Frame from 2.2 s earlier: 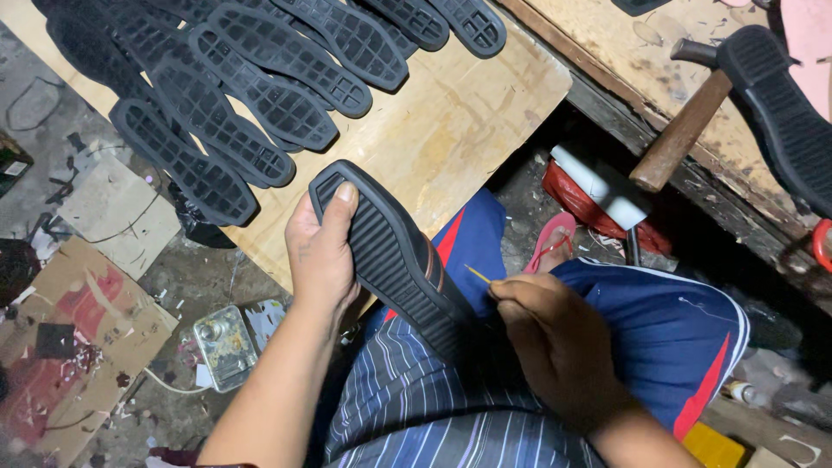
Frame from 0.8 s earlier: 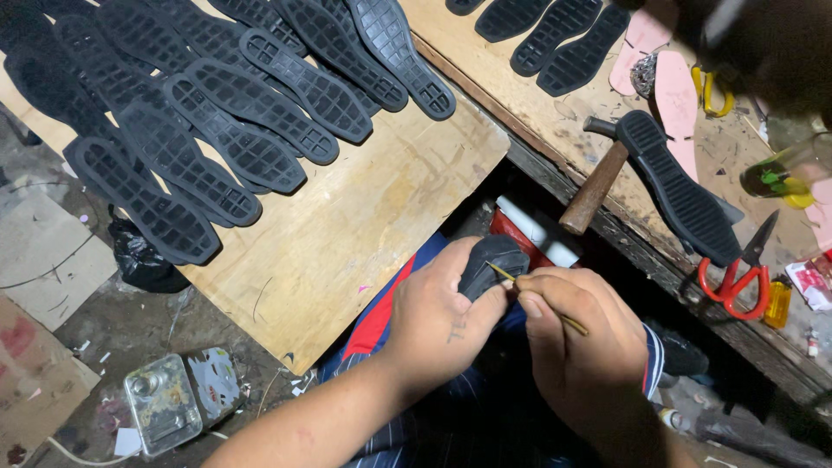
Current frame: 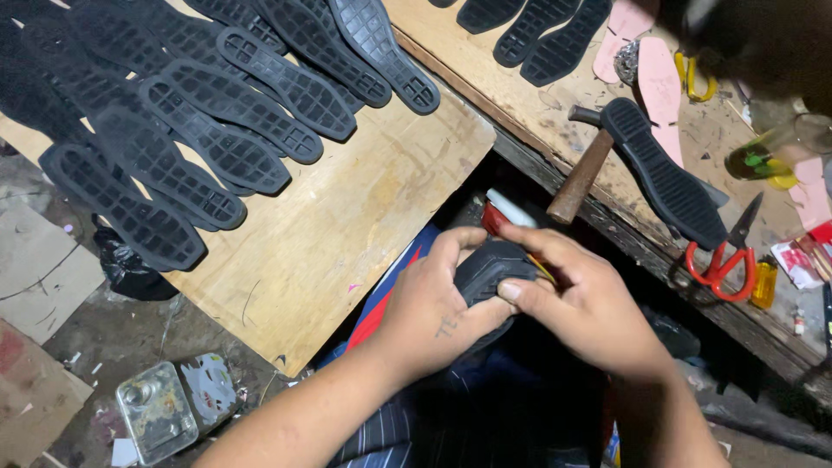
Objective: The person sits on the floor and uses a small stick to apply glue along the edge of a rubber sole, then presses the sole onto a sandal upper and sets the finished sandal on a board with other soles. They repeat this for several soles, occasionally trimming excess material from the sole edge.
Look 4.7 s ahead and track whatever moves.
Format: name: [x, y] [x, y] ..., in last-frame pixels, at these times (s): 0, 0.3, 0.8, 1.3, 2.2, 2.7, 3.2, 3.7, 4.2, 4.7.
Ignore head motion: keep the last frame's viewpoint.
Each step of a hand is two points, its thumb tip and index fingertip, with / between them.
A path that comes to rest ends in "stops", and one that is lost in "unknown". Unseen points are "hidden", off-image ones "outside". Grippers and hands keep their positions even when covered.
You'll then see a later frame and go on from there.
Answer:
thin yellow stick: [542, 270] hidden hidden hidden [580, 334] [579, 357] [594, 357] [505, 339] [518, 333] [574, 351]
black shoe upper on a last, pink underside: [494, 263] [504, 271] [475, 314] [476, 317] [496, 292] [481, 312] stops
black rubber sole: [491, 283] [505, 297] [482, 291] [483, 291] [492, 316] [473, 338] stops
left hand: [520, 304]/[478, 229] [501, 351]/[469, 257] [433, 324]/[452, 267] [438, 316]/[448, 273] [457, 335]/[467, 287] [480, 355]/[473, 296] [512, 348]/[477, 295] [500, 350]/[478, 297] [508, 350]/[475, 300] [506, 349]/[471, 302]
right hand: [512, 292]/[506, 239] [557, 268]/[554, 259] [567, 302]/[564, 322] [564, 303]/[556, 320] [562, 330]/[558, 324] [551, 358]/[559, 335] [562, 351]/[569, 331] [520, 362]/[520, 346] [534, 358]/[534, 345] [591, 380]/[584, 370]

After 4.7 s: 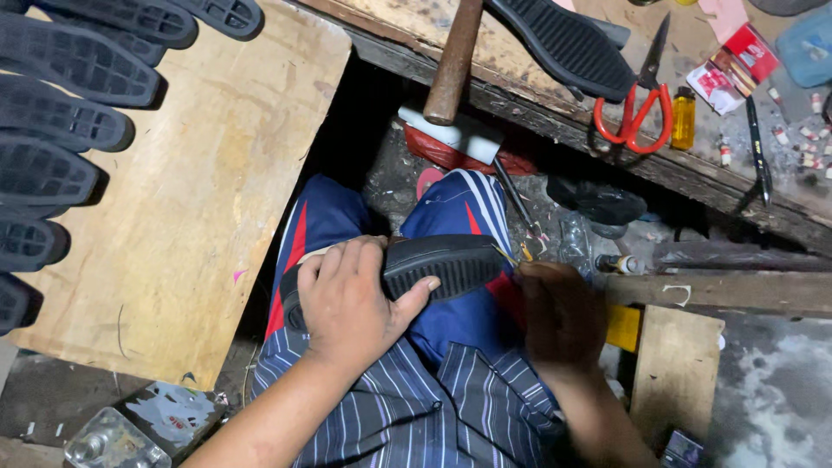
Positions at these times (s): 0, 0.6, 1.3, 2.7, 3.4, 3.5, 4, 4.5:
thin yellow stick: [508, 257] [493, 257] [454, 261] hidden hidden [543, 258] [494, 229] hidden
black shoe upper on a last, pink underside: [400, 251] [402, 249] [400, 250] [399, 249] [415, 266] stops
black rubber sole: [397, 278] [397, 276] [397, 278] [395, 275] [435, 337] stops
left hand: [434, 281]/[384, 245] [433, 279]/[383, 244] [435, 281]/[384, 243] [434, 284]/[383, 242] [413, 295]/[427, 249] [417, 295]/[433, 251] [413, 300]/[432, 254] [411, 297]/[432, 247]
right hand: [531, 282]/[522, 274] [513, 287]/[508, 275] [486, 287]/[476, 279] [492, 282]/[510, 256] [533, 278]/[530, 265] [518, 257]/[511, 243] [460, 247]/[471, 245] [530, 200]/[513, 206]

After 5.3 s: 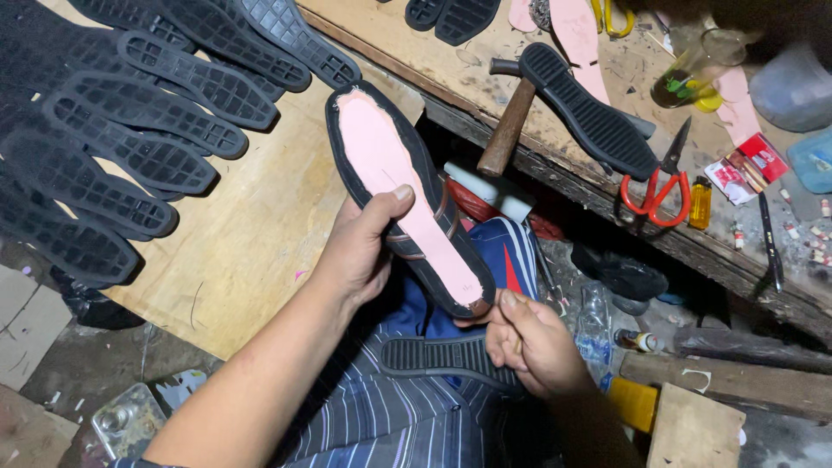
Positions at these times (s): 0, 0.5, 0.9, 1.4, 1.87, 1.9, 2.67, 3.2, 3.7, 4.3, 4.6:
black shoe upper on a last, pink underside: [410, 202] [456, 242] [474, 246] [478, 245] [493, 245] [493, 245] [676, 207] outside outside outside outside
black rubber sole: [449, 360] [449, 360] [449, 360] [449, 360] [449, 360] [449, 360] [449, 360] hidden hidden [504, 295] [414, 245]
left hand: [408, 195]/[418, 175] [418, 227]/[422, 184] [450, 243]/[447, 181] [429, 219]/[460, 186] [425, 226]/[440, 196] [424, 226]/[439, 196] [399, 237]/[398, 208] [419, 226]/[414, 191] [416, 271]/[418, 232] [425, 298]/[437, 246] [410, 293]/[414, 228]
right hand: [509, 288]/[470, 303] [543, 281]/[487, 290] [542, 277]/[483, 296] [549, 274]/[496, 283] [603, 271]/[548, 262] [606, 273]/[549, 262] [745, 335]/[670, 271] outside outside outside [584, 169]/[616, 131]

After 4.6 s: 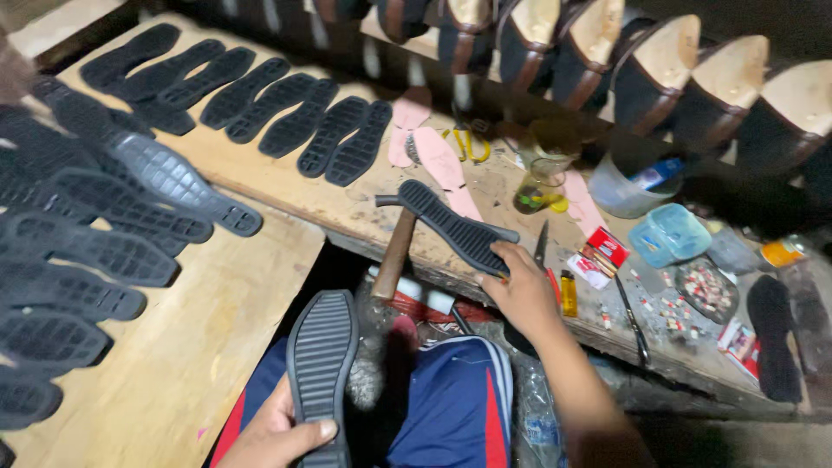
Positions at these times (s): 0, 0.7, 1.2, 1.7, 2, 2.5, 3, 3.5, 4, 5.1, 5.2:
black rubber sole: [321, 377] outside outside [105, 438] [80, 389] outside stops
black rubber sole: [458, 230] [420, 212] [283, 408] [274, 373] [187, 371] [125, 395] stops
left hand: [330, 422]/[331, 350] [224, 365]/[267, 325] [256, 358]/[322, 356] [290, 368]/[264, 329] [227, 356]/[207, 327] [111, 346]/[88, 334] outside outside outside outside outside
right hand: [477, 271]/[495, 236] [441, 240]/[455, 181] [337, 370]/[320, 360] [332, 427]/[323, 374] [355, 408]/[347, 377] [419, 356]/[429, 333] [348, 374]/[353, 347] [329, 400]/[329, 375] stops

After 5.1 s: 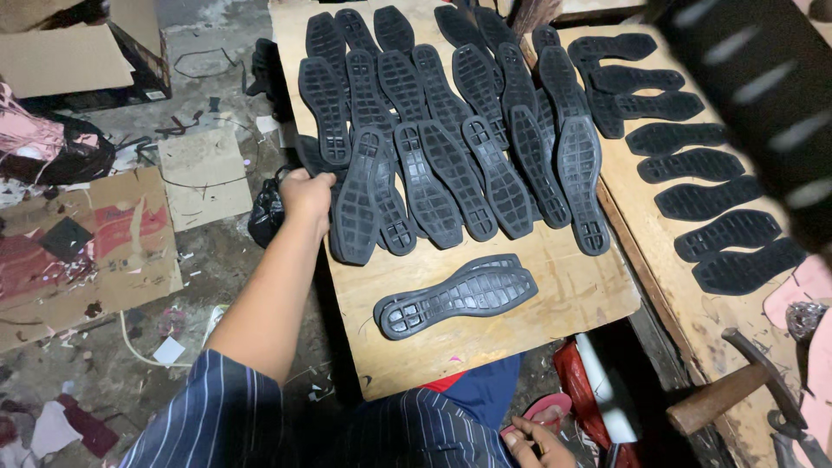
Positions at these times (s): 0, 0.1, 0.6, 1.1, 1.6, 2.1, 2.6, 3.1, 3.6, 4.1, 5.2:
black rubber sole: [316, 175] [303, 174] [438, 283] [519, 391] [520, 381] [517, 376] [522, 381] [516, 372] [517, 382] [541, 369] [531, 337]
black rubber sole: [498, 177] [498, 177] [498, 177] [498, 177] [498, 177] [498, 177] [502, 195] [491, 169] [510, 102] [481, 308] [466, 309]
left hand: [337, 147]/[326, 141] [314, 149]/[296, 131] [437, 268]/[440, 257] [478, 258]/[482, 223] [466, 225]/[471, 206] [485, 247]/[478, 221] [507, 187]/[518, 181] [511, 238]/[512, 206] [533, 158]/[531, 139] [440, 391]/[451, 367] [436, 368]/[436, 319]
right hand: [496, 412]/[504, 392] [500, 414]/[504, 393] [502, 404]/[503, 367] [501, 402]/[500, 378] [494, 405]/[498, 379] [493, 407]/[492, 382] [494, 416]/[493, 394] [485, 411]/[487, 387] [488, 413]/[492, 398] [523, 398]/[517, 381] [515, 361]/[510, 350]

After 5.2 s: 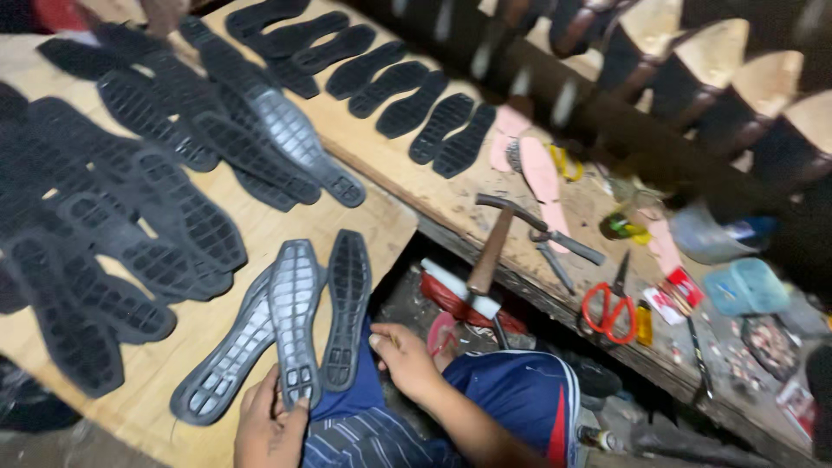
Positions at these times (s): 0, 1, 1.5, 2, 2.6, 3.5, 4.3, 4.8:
thin yellow stick: hidden hidden [572, 276] [406, 346] hidden hidden [351, 385] hidden
black rubber sole: [346, 309] [346, 309] [346, 309] [346, 309] [390, 298] [297, 367] [281, 365] [283, 331]
black rubber sole: [296, 322] [297, 321] [298, 322] [267, 316] stops
black shoe upper on a last, pink underside: [637, 45] [628, 42] [592, 123] [242, 429] [274, 384] [232, 359] [244, 359] [279, 368]
left hand: [308, 390]/[280, 350] [340, 368]/[296, 314] [331, 383]/[297, 330] [169, 408]/[176, 364] [219, 350]/[224, 298] [274, 364]/[247, 300] [270, 352]/[249, 301] [174, 288]/[191, 286]
right hand: [367, 330]/[362, 322] [587, 98]/[638, 8] [657, 231]/[630, 206] [375, 354]/[375, 326] [402, 311]/[386, 279] [329, 421]/[335, 333] [315, 424]/[324, 328] [364, 403]/[368, 320]

